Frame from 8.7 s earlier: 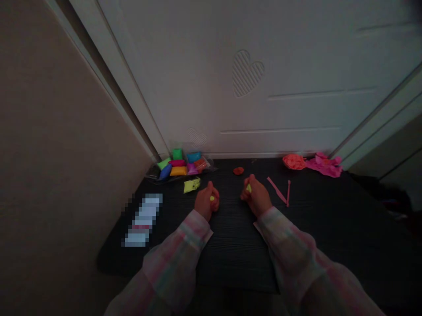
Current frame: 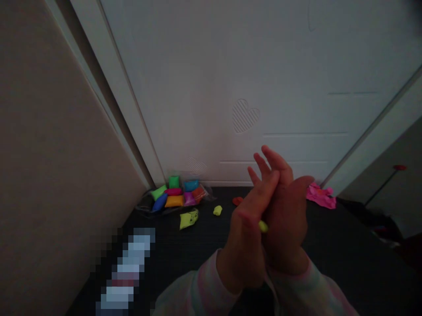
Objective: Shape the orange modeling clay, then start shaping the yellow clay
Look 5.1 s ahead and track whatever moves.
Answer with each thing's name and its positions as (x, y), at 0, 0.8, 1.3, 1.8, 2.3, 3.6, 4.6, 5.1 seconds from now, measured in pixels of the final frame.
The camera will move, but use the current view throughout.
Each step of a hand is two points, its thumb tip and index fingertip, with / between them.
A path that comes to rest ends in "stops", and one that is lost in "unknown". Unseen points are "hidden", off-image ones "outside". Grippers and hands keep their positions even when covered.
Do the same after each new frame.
larger yellow clay piece: (263, 226) (242, 216) (233, 212) (238, 228) stops
right hand: (308, 178)/(268, 153) (285, 172)/(258, 154) (260, 186)/(251, 174) (238, 231)/(236, 225) (239, 236)/(234, 226) (240, 238)/(235, 230) (238, 237)/(236, 230) (239, 238)/(233, 227)

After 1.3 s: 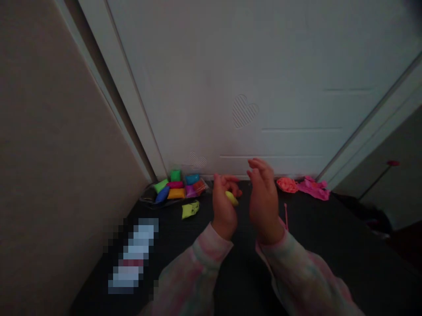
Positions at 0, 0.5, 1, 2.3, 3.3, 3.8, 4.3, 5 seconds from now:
larger yellow clay piece: (231, 198) (235, 216) stops
left hand: (215, 176)/(237, 184) (228, 207)/(230, 200) (236, 225)/(236, 215) (236, 226)/(238, 217) (237, 228)/(238, 218) (236, 226)/(235, 217) stops
right hand: (256, 174)/(248, 164) (236, 219)/(233, 213) (237, 222)/(232, 214) (237, 225)/(233, 218) (236, 224)/(234, 218) (237, 224)/(231, 216) (237, 226)/(232, 217) (238, 223)/(232, 213)

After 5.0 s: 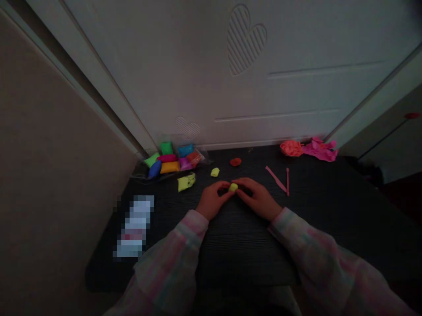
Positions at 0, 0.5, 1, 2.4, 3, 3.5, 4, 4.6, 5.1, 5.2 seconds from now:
right hand: (236, 192)/(230, 183) (237, 191)/(231, 184) (236, 192)/(232, 183) (234, 195)/(227, 184) (234, 194)/(232, 181) (234, 197)/(230, 188) (233, 198)/(230, 189) (233, 197)/(228, 188) (234, 199)/(230, 192) (233, 199)/(230, 192)

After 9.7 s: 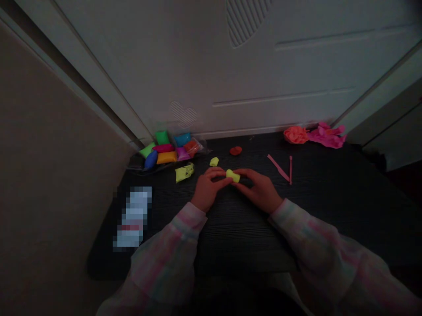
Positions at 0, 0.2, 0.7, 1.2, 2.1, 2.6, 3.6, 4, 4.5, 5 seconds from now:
larger yellow clay piece: (233, 176) (231, 177) (222, 171) (232, 179) (234, 180) (228, 181) (219, 173) stops
left hand: (232, 179)/(230, 177) (229, 180)/(228, 179) (230, 179)/(229, 168) (228, 185)/(235, 171) (232, 180)/(233, 173) (223, 170)/(232, 173) (221, 164)/(221, 165) (214, 161)/(218, 167) (212, 159)/(215, 172) (214, 161)/(217, 173)
right hand: (234, 185)/(232, 174) (233, 186)/(231, 175) (236, 183)/(233, 171) (234, 183)/(231, 176) (235, 183)/(232, 178) (230, 184)/(229, 178) (223, 189)/(218, 177) (222, 191)/(217, 177) (220, 195)/(216, 181) (220, 195)/(217, 182)

